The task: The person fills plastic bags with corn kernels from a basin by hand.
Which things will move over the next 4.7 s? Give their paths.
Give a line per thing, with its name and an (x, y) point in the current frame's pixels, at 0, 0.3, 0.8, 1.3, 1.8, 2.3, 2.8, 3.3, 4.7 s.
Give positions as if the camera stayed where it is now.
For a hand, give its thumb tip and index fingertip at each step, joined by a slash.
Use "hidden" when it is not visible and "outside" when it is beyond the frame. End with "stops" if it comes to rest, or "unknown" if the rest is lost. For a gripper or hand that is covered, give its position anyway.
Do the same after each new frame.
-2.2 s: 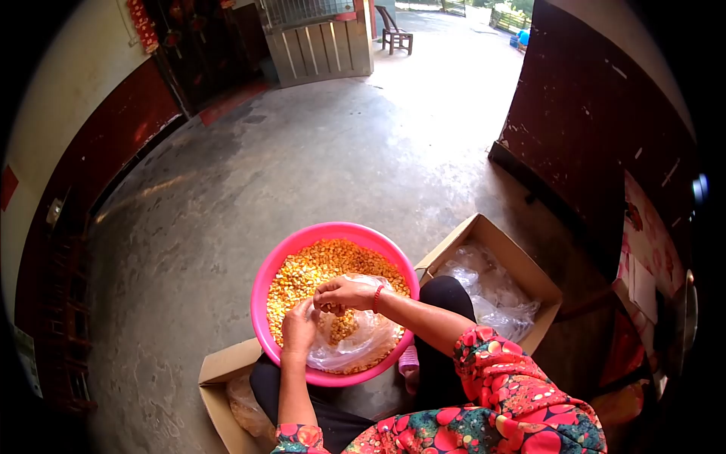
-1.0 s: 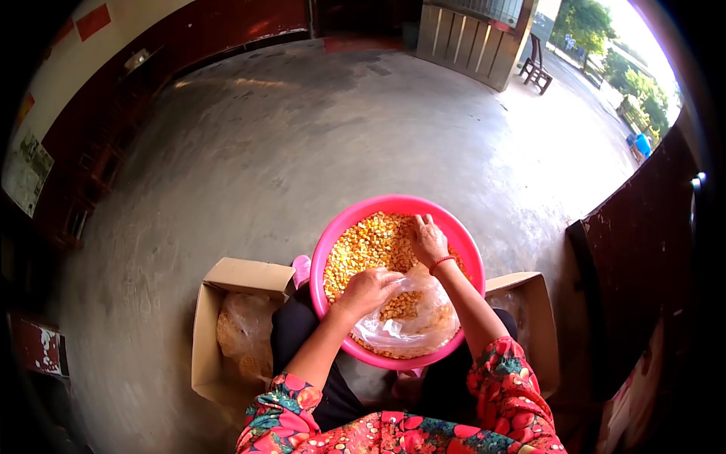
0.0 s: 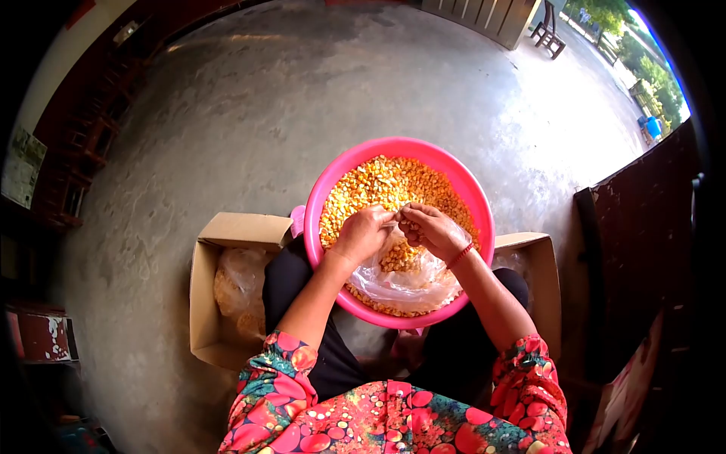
clear plastic bag of corn kernels: (403, 267) (404, 263) (410, 267) (409, 276) (410, 272) (410, 265) (412, 263) (418, 260) (409, 274)
left hand: (388, 229)/(397, 216) (384, 223)/(393, 212) (403, 237)/(403, 230) (411, 249)/(409, 244) (403, 242)/(405, 237) (390, 223)/(397, 213) (395, 231)/(403, 214) (400, 243)/(402, 201) (418, 251)/(425, 242)
right hand: (406, 208)/(400, 218) (398, 218)/(388, 224) (429, 190)/(431, 191) (398, 209)/(408, 199) (419, 186)/(414, 192) (392, 242)/(386, 250) (397, 239)/(389, 243) (432, 209)/(432, 211) (405, 211)/(404, 192)

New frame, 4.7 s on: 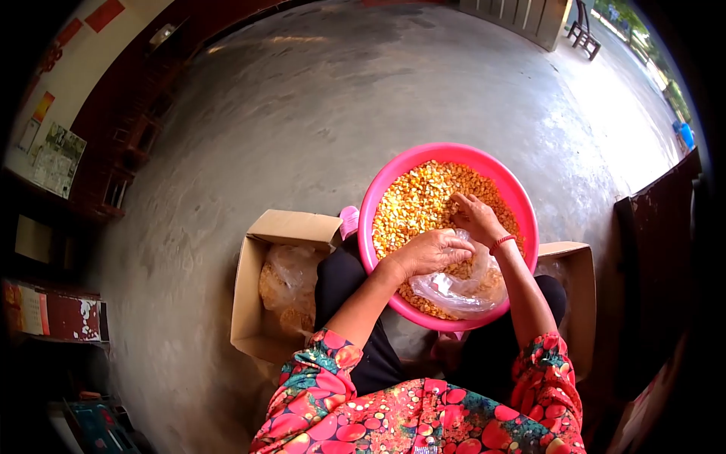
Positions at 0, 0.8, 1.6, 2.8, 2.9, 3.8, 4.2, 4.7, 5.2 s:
clear plastic bag of corn kernels: (457, 278) (460, 253) (467, 259) (465, 257) (465, 256) (464, 260) (467, 274) (462, 275) (459, 256)
left hand: (467, 256)/(474, 248) (442, 224)/(453, 207) (443, 234)/(456, 217) (444, 237)/(455, 221) (443, 231)/(454, 214) (444, 235)/(456, 212) (451, 268)/(475, 260) (451, 266)/(473, 257) (436, 226)/(448, 208)
right hand: (455, 216)/(454, 197) (482, 190)/(479, 203) (489, 187)/(479, 197) (496, 182)/(490, 190) (494, 181)/(488, 191) (470, 207)/(461, 218) (472, 203)/(476, 184) (458, 198)/(452, 199) (455, 214)/(455, 226)

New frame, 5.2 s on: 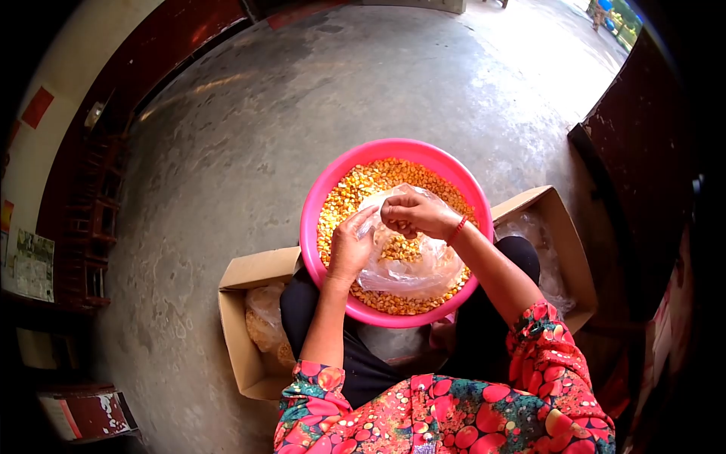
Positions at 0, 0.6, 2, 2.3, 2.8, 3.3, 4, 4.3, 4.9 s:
left hand: (374, 229)/(379, 208) (372, 230)/(373, 208) (367, 223)/(363, 200) (365, 222)/(364, 199) (363, 224)/(362, 200) (381, 241)/(381, 216) (380, 238)/(382, 221) (367, 229)/(369, 211) (367, 217)/(352, 189)
right hand: (384, 213)/(389, 224) (390, 205)/(385, 217) (379, 223)/(377, 234) (372, 240)/(366, 244) (369, 240)/(370, 250) (421, 172)/(421, 165) (403, 204)/(407, 204) (414, 170)/(407, 177) (373, 237)/(370, 243)

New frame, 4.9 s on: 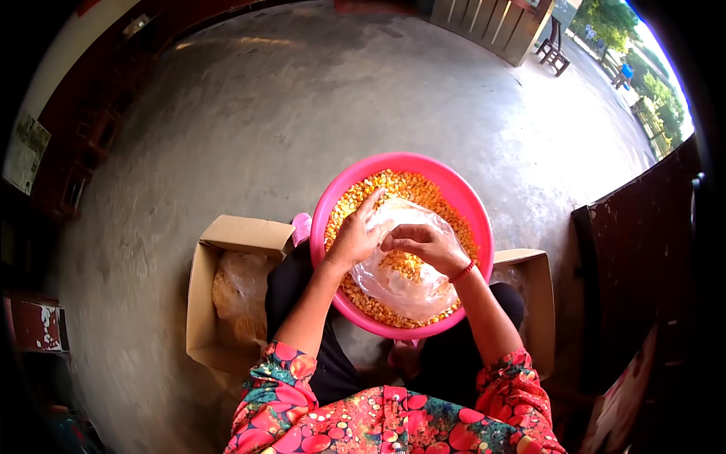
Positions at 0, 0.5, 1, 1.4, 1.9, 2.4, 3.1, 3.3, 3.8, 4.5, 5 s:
clear plastic bag of corn kernels: (406, 263) (407, 272) (404, 285) (405, 290) (408, 275) (408, 273) (410, 288) (410, 291) (408, 288) (407, 269) (406, 267)
left hand: (390, 222)/(385, 190) (394, 247)/(392, 219) (400, 265)/(406, 251) (404, 260)/(409, 249) (397, 227)/(402, 211) (406, 239)/(406, 224) (408, 274)/(418, 270) (407, 285)/(415, 277) (406, 281)/(407, 275) (387, 223)/(386, 219) (399, 230)/(393, 211)
right hand: (394, 243)/(387, 247) (424, 226)/(420, 229) (393, 191)/(388, 172) (399, 207)/(398, 202) (432, 206)/(426, 218) (411, 231)/(398, 227) (439, 213)/(438, 202) (425, 219)/(428, 207) (418, 209)/(415, 217) (411, 224)/(412, 240) (415, 252)/(406, 241)

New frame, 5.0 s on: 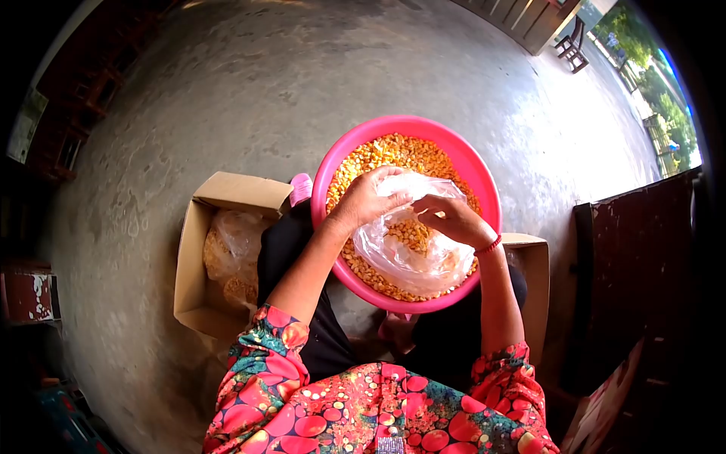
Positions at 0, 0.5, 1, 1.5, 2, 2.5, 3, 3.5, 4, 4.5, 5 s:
clear plastic bag of corn kernels: (413, 236) (416, 245) (415, 255) (416, 250) (412, 242) (413, 242) (417, 252) (414, 258) (418, 251) stops
left hand: (409, 195)/(404, 175) (393, 220)/(406, 210) (395, 247)/(418, 242) (415, 237)/(418, 221) (397, 201)/(401, 170) (396, 201)/(399, 172) (396, 228)/(417, 218) (407, 238)/(420, 222) (409, 231)/(417, 221) (402, 210)/(408, 203) (394, 206)/(405, 196)
right hand: (422, 221)/(414, 209) (443, 209)/(435, 209) (439, 197)/(445, 192) (460, 167)/(450, 175) (429, 191)/(427, 202) (418, 219)/(410, 225) (450, 191)/(451, 191) (417, 200)/(426, 199) (451, 169)/(445, 171) (435, 189)/(429, 196) (413, 233)/(402, 233)

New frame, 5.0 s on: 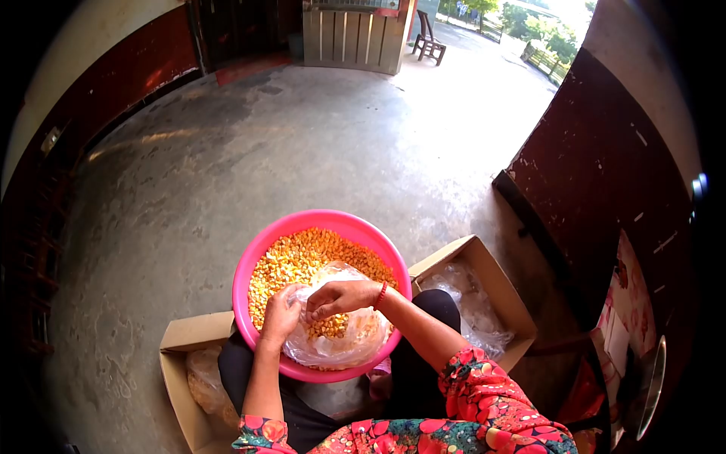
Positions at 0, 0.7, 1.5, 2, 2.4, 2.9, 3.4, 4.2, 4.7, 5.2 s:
left hand: (299, 300)/(304, 287) (317, 318)/(326, 304) (322, 303)/(323, 302) (304, 293)/(306, 294) (307, 294)/(310, 293) (319, 313)/(321, 305) (322, 314)/(324, 309) (297, 288)/(300, 284) (309, 293)/(313, 289) (329, 320)/(327, 303)
right hand: (313, 318)/(309, 320) (335, 263)/(342, 259) (336, 238)/(333, 250) (309, 308)/(310, 318) (317, 294)/(317, 304) (336, 263)/(344, 262) (322, 252)/(317, 261) (312, 287)/(306, 301) (325, 255)/(320, 265) (344, 260)/(341, 257)

